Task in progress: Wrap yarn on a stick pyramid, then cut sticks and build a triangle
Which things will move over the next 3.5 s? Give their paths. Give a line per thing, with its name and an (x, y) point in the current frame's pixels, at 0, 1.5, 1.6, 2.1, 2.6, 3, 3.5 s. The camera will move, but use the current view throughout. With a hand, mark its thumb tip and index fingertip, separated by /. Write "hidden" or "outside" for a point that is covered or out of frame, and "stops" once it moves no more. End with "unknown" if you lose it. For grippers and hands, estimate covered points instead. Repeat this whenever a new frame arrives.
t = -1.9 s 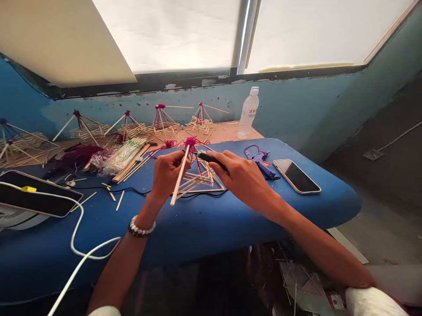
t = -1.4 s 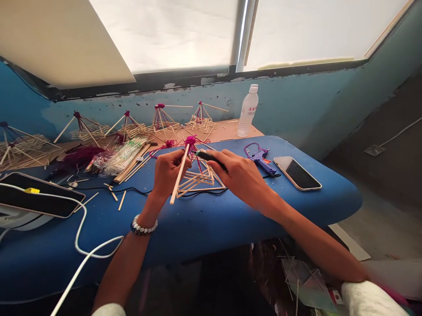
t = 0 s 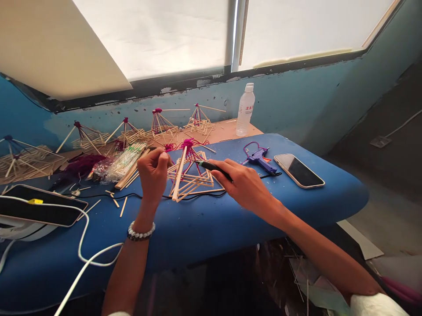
wooden stick star frame with magenta yarn and handle: (191, 172) (194, 170) (195, 170) (197, 164) (183, 162) (188, 162) (187, 161)
green utility knife: (212, 167) (227, 159) (227, 159) (226, 159) stops
left hand: (166, 154)/(169, 168) (184, 151)/(182, 141) (191, 151)/(187, 136) (188, 137)/(191, 134) (176, 132)/(176, 126) (183, 135)/(184, 132) (119, 127)/(123, 125)
right hand: (212, 172)/(207, 162) (221, 161)/(226, 154) (220, 161)/(225, 154) (221, 161)/(223, 155) (221, 162)/(223, 157) (221, 162)/(223, 157) (220, 158)/(222, 158)

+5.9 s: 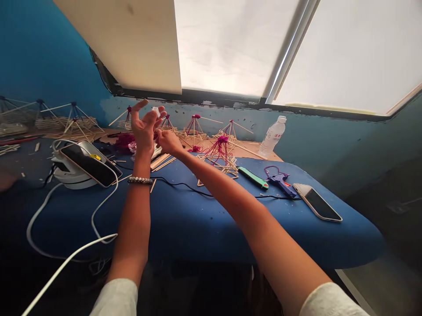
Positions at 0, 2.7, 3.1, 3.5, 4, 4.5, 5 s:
clear plastic bag of string lights: (152, 123) (142, 134) (149, 134) (166, 143) (161, 150) stops
thin wire light string with white battery box: hidden (224, 94) (241, 123) (267, 168) (298, 222) (258, 191) (280, 195)
left hand: (154, 109)/(148, 103) (127, 138)/(121, 135) (134, 136)/(130, 129) (161, 156)/(163, 148) (186, 115)/(201, 136) (220, 197)/(220, 196) (217, 150)/(228, 148)
right hand: (155, 130)/(157, 145) (221, 73)/(201, 107) (247, 89)/(225, 139) (257, 175)/(245, 196) (295, 198)/(278, 217) (290, 206)/(279, 208) (277, 191)/(272, 179)

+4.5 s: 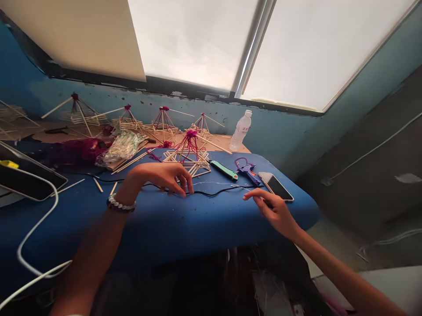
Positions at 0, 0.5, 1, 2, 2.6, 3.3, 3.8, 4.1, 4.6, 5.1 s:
thin wire light string with white battery box: (228, 185) (246, 187) (225, 171) (201, 157) (204, 158) (195, 155) (182, 158) (180, 156) (179, 157) (184, 158)
left hand: (189, 196)/(190, 195) (183, 147)/(195, 144) (197, 172)/(206, 175) (200, 163)/(199, 152) (195, 160)/(199, 152) (173, 142)/(173, 146) (171, 155)/(171, 154) (171, 151)/(173, 149) (172, 152)/(175, 151) (182, 157)/(182, 156)
right hand: (254, 196)/(246, 198) (244, 183)/(240, 172) (237, 170)/(229, 186) (200, 161)/(204, 166) (206, 161)/(207, 163) (210, 166)/(213, 169) (191, 163)/(192, 166) (187, 164)/(189, 166) (185, 164)/(186, 163) (185, 163)/(186, 163)

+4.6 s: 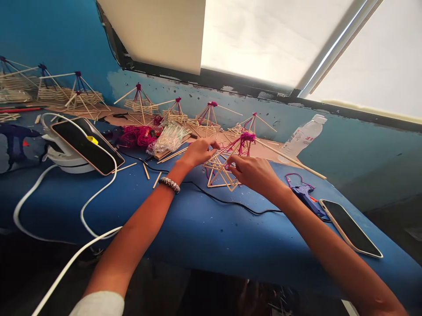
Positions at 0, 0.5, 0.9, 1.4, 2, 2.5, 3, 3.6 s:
thin wire light string with white battery box: (223, 158) (229, 159) (228, 158) (245, 166) (291, 201) (281, 227) (267, 200) hidden
left hand: (216, 150)/(219, 149) (226, 158)/(227, 157) (226, 161)/(230, 158) (224, 147)/(221, 144) (217, 144)/(213, 139) (209, 138)/(208, 138) (213, 134)/(209, 136) (225, 142)/(218, 143)
right hand: (230, 167)/(230, 166) (230, 166)/(230, 165) (230, 167)/(229, 167) (261, 189)/(259, 183) (341, 205)/(313, 199) (280, 209)/(272, 226) (266, 191)/(263, 184) (218, 158)/(216, 158)

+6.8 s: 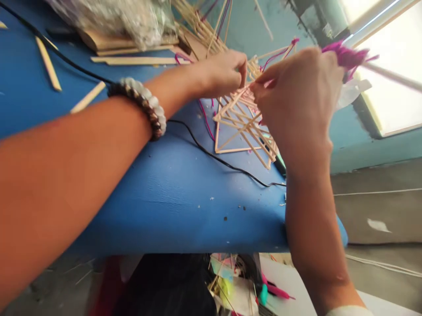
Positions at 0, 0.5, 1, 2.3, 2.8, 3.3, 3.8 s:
thin wire light string with white battery box: hidden hidden (289, 187) (277, 189) stops
left hand: (228, 88)/(241, 86) (235, 87)/(248, 83) (252, 89)/(243, 77) (267, 96)/(244, 82) (261, 97)/(243, 83) (260, 101)/(242, 82) (255, 91)/(241, 81)

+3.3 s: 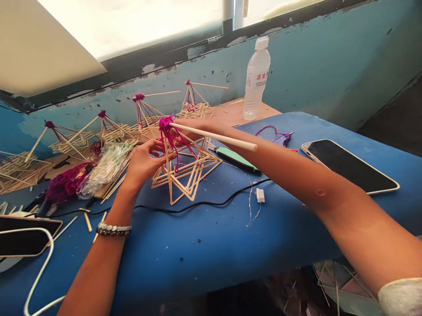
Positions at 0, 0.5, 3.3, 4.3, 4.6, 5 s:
thin wire light string with white battery box: (258, 196) (258, 196) (254, 196) (259, 197) (257, 198) (252, 220)
left hand: (179, 155)/(168, 149) (175, 150)/(166, 151) (172, 154)/(164, 156) (171, 154)/(166, 158) stops

